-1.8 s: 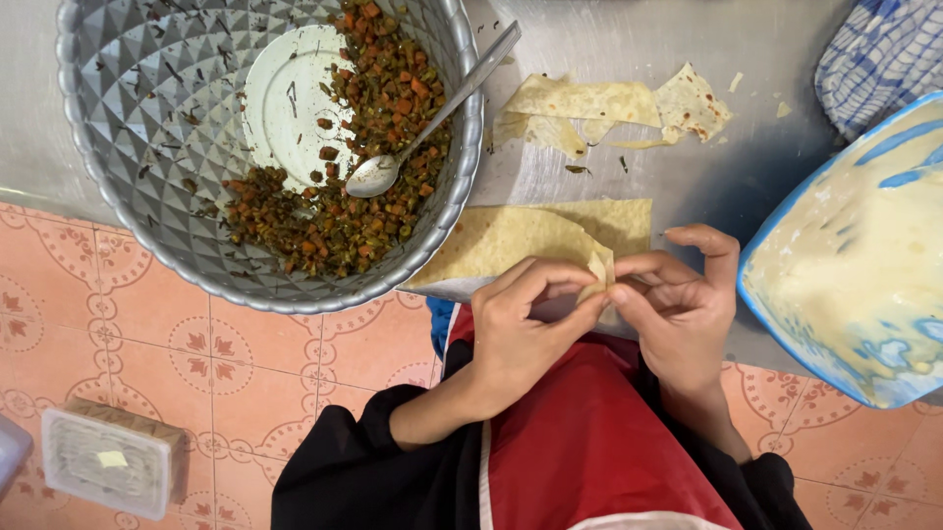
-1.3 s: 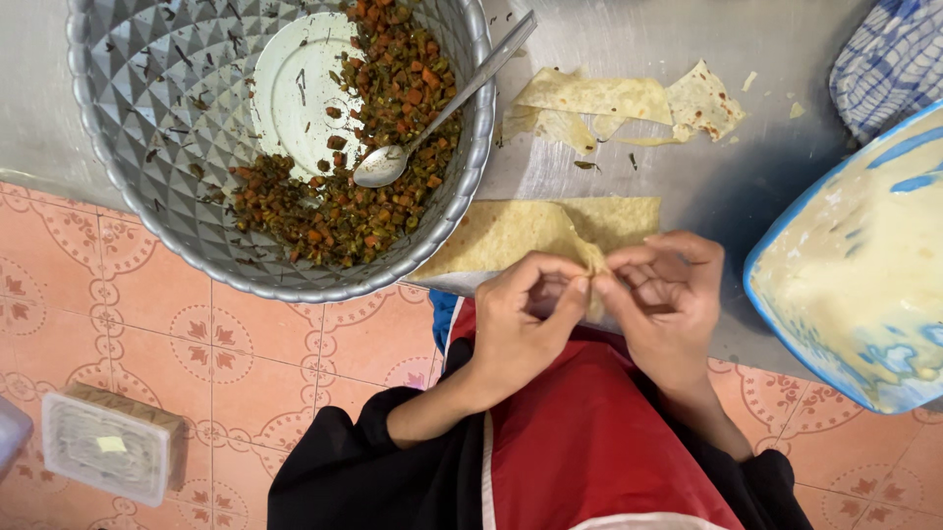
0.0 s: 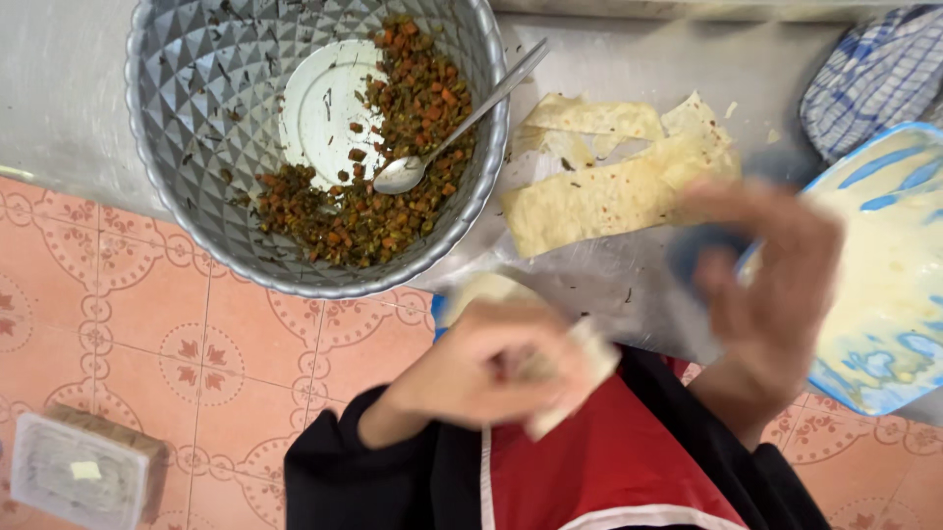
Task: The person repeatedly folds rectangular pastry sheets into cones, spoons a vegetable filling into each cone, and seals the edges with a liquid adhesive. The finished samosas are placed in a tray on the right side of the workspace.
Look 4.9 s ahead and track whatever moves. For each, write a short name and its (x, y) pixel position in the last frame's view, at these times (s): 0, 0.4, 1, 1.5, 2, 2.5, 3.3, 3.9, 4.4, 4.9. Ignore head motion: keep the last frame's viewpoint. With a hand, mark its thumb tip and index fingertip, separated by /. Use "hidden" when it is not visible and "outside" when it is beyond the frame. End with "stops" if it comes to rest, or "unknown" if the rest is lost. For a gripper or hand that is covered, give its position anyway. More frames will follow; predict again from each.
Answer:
rectangular pastry sheet: (567, 361) (690, 221) (615, 269) (556, 288) (513, 339) (413, 279) (225, 220) (337, 144) (326, 169) (289, 211)
metal spoon: (461, 128) (461, 128) (461, 128) (461, 128) (461, 128) (432, 110) (424, 153) (465, 106) (525, 63) (458, 132)
left hand: (577, 397)/(585, 372) (670, 265)/(702, 239) (588, 255)/(603, 230) (500, 311)/(514, 272) (442, 383)/(448, 357) (413, 348)/(422, 287) (288, 230)/(235, 200) (377, 204)/(307, 143) (375, 216)/(303, 157) (335, 227)/(269, 195)
right hand: (689, 247)/(735, 193) (700, 217)/(751, 188) (634, 290)/(676, 276) (558, 289)/(599, 204) (564, 307)/(567, 254) (437, 111)/(391, 85) (440, 140)/(433, 137) (536, 123)/(522, 109) (555, 126)/(565, 126) (477, 145)/(469, 121)

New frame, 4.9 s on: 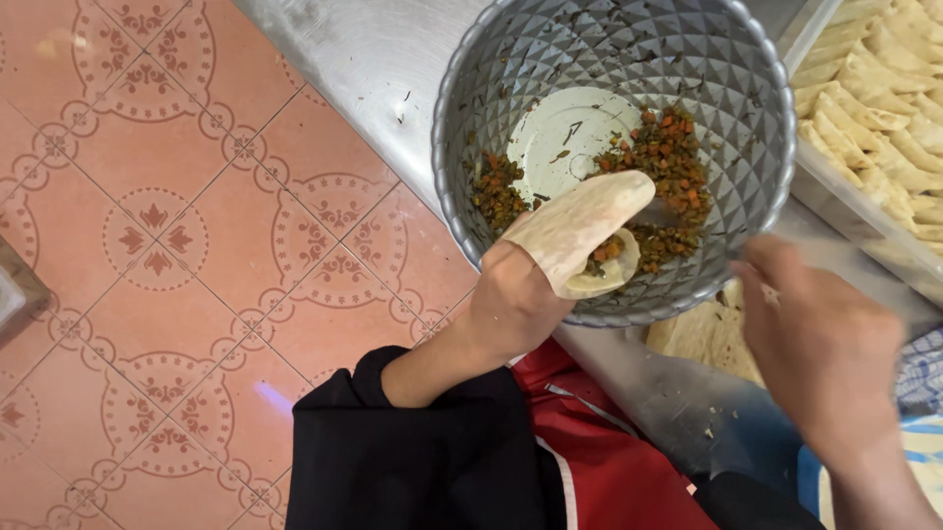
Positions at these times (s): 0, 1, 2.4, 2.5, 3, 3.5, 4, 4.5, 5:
rectangular pastry sheet: (584, 236) (865, 432) (885, 434) (879, 448) (849, 489) (852, 458) (843, 478) (873, 406) (875, 461)
metal spoon: (700, 244) (721, 174) stops
left hand: (595, 267)/(602, 221) (891, 487)/outside (888, 515)/(937, 458) (898, 512)/(930, 460) (842, 492)/(868, 494) (860, 476)/(867, 450) (829, 484)/(873, 452) (848, 444)/(868, 396) (878, 503)/(905, 442)
right hand: (744, 275)/(762, 258) (813, 463)/(828, 432) (866, 493)/outside (851, 481)/(939, 469) (877, 488)/(909, 441) (815, 471)/(903, 483) (831, 495)/(910, 495) outside outside/(932, 480)

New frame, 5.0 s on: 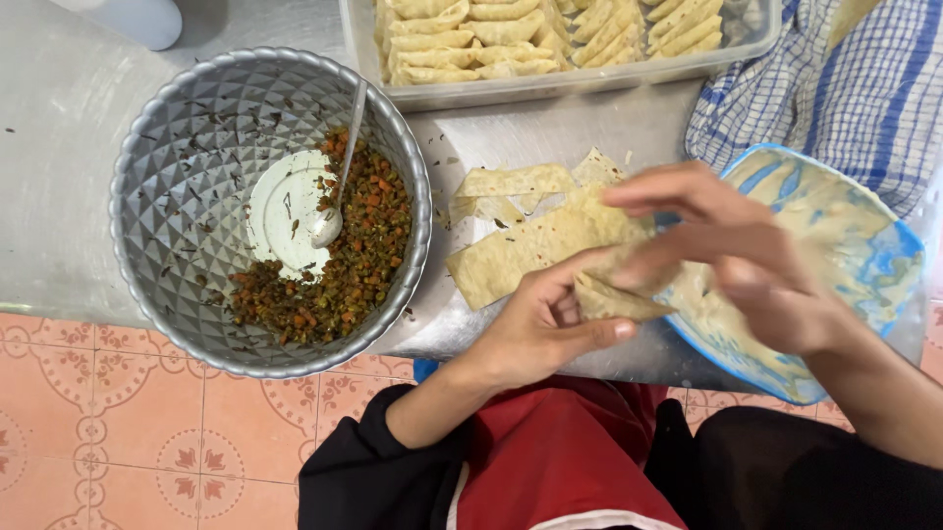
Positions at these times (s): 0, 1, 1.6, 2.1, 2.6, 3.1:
rectangular pastry sheet: (613, 293) (622, 275) (630, 307) (604, 321) (607, 309) (610, 296)
left hand: (626, 330)/(634, 255) (628, 308)/(638, 241) (612, 316)/(606, 263) (613, 342)/(636, 339) (621, 326)/(631, 293) (597, 291)/(602, 267)
right hand: (736, 267)/(646, 280) (647, 305)/(710, 262) (660, 321)/(724, 259) (672, 323)/(675, 254) (653, 340)/(676, 295) (663, 307)/(701, 262)

